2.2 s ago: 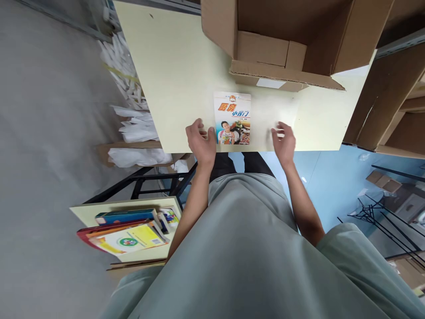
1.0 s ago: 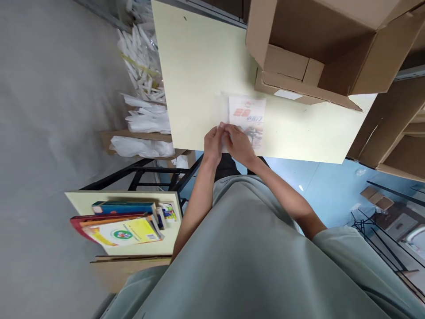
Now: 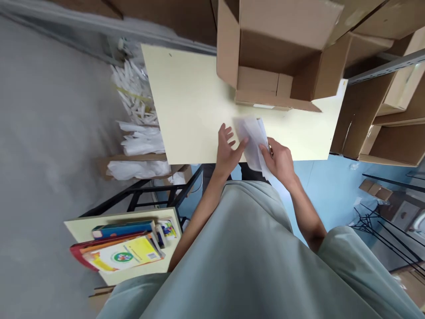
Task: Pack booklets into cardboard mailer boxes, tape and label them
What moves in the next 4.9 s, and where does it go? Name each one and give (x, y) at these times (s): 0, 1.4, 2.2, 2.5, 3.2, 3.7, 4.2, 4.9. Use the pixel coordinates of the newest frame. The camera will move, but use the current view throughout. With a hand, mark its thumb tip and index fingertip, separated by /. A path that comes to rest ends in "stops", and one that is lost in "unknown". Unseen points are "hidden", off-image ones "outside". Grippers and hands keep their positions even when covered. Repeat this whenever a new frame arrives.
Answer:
translucent white wrapping sheet: (253, 143) (309, 107) (357, 216) (357, 216) (357, 216) hidden hidden hidden
cardboard mailer box with white label: (278, 64) (278, 64) (280, 93) (267, 126) (265, 113) (262, 123) stops
left hand: (249, 139)/(231, 123) (262, 93)/(268, 93) (228, 105)/(228, 104) (246, 142)/(243, 131) (251, 134)/(234, 62) (238, 125)/(243, 126) (232, 121)/(233, 113) (234, 119)/(236, 109)
right hand: (260, 145)/(258, 147) (298, 96)/(287, 91) (332, 119)/(324, 121) (296, 150)/(294, 134) (291, 126)/(319, 82) (301, 126)/(296, 124) (297, 124)/(291, 123) (298, 127)/(293, 126)

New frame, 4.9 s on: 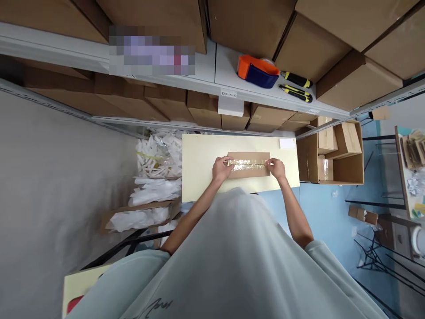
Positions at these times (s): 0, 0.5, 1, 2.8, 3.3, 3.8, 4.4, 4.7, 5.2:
orange and blue tape dispenser: (258, 72) (258, 72) (255, 65) (264, 166) (258, 159) (258, 159) (283, 160) (293, 159) (286, 161)
left hand: (232, 164)/(233, 159) (239, 144)/(240, 139) (257, 101)/(260, 94) (223, 161)/(221, 162) (223, 162)/(222, 161) (230, 159)/(225, 157) (235, 161)/(232, 161) stops
right hand: (268, 164)/(265, 164) (272, 135)/(271, 132) (264, 84)/(264, 73) (265, 173)/(271, 174) (255, 164)/(265, 163) (253, 164)/(266, 161) (282, 164)/(291, 167) (292, 162)/(300, 165) (283, 165)/(285, 165)

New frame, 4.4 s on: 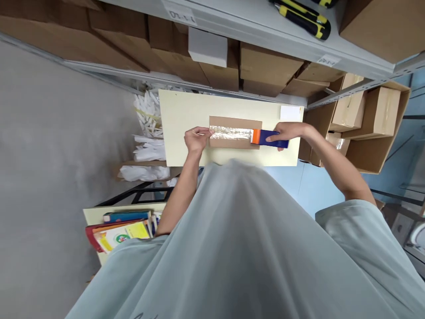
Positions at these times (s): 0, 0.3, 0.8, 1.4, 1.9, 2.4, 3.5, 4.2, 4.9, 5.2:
cardboard mailer box with white label: (235, 133) (233, 133) (234, 134) (235, 134) (235, 134) (236, 133) (219, 127) (214, 125) stops
orange and blue tape dispenser: (269, 137) (288, 137) (283, 138) outside outside outside stops
left hand: (212, 131)/(208, 131) (214, 131)/(210, 130) (214, 131)/(210, 131) (248, 62)/(252, 23) (216, 87)/(208, 63) (224, 129)/(218, 129) (201, 143)/(195, 130) unknown
right hand: (261, 144)/(276, 147) (282, 142)/(292, 147) (274, 142)/(278, 143) (262, 41)/(265, 24) (248, 11)/outside (250, 132)/(258, 127) (234, 148)/(243, 136) unknown

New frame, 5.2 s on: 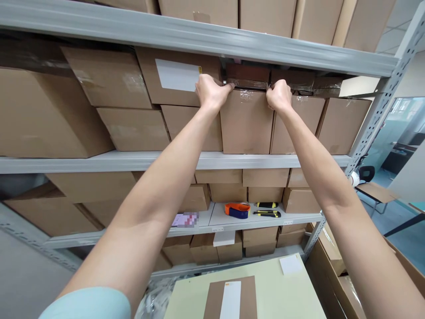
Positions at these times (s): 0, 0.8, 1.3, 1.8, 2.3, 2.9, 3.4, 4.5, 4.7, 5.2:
cardboard mailer box with white label: (231, 300) (231, 300) (231, 300) (231, 300) (231, 300) (231, 300) (231, 300) (235, 294) (242, 293) (252, 296)
orange and blue tape dispenser: (237, 210) (237, 210) (234, 209) (216, 277) outside outside outside outside outside outside

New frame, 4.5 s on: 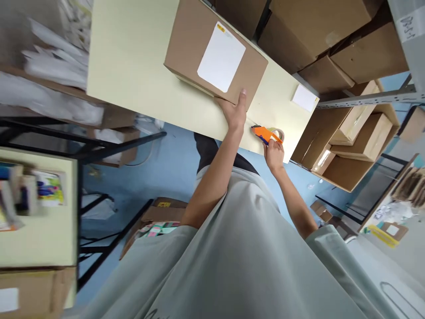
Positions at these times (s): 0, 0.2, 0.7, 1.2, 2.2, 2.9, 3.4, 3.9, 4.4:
cardboard mailer box with white label: (216, 53) (228, 60) (239, 77) (240, 81) (234, 90) (224, 88) (216, 86) (199, 74) (212, 84)
orange and blue tape dispenser: (268, 135) (249, 139) (267, 154) (272, 150) (263, 154) (269, 141) (259, 106) (245, 111) (252, 134)
left hand: (241, 90)/(232, 79) (228, 98)/(215, 76) (232, 101)/(222, 87) (234, 108)/(224, 93) (250, 127)/(248, 124) unknown
right hand: (264, 142)/(267, 143) (248, 147)/(249, 147) (263, 160)/(264, 159) (270, 156)/(270, 154) (264, 162)/(258, 158) (271, 149)/(266, 145) (264, 112)/(258, 115) (249, 119)/(242, 115) (257, 141)/(252, 138)

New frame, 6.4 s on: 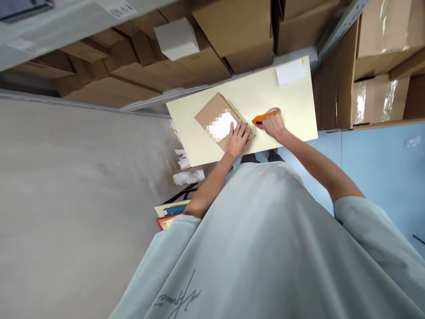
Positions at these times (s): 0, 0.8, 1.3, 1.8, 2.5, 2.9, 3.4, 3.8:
cardboard mailer box with white label: (223, 123) (210, 121) (199, 129) (199, 129) (219, 121) (218, 119) stops
orange and blue tape dispenser: (265, 118) (258, 90) outside outside hidden hidden outside outside
left hand: (248, 139)/(251, 131) (240, 135)/(244, 125) outside (155, 77)/(149, 50) (238, 132)/(231, 119) (238, 130)/(231, 119) (211, 106)/(202, 102) (198, 111)/(199, 122)
right hand: (260, 121)/(265, 123) (247, 90)/(260, 94) outside outside (248, 128)/(248, 127) (242, 117)/(239, 120) (247, 110)/(248, 112) (246, 108)/(249, 105)

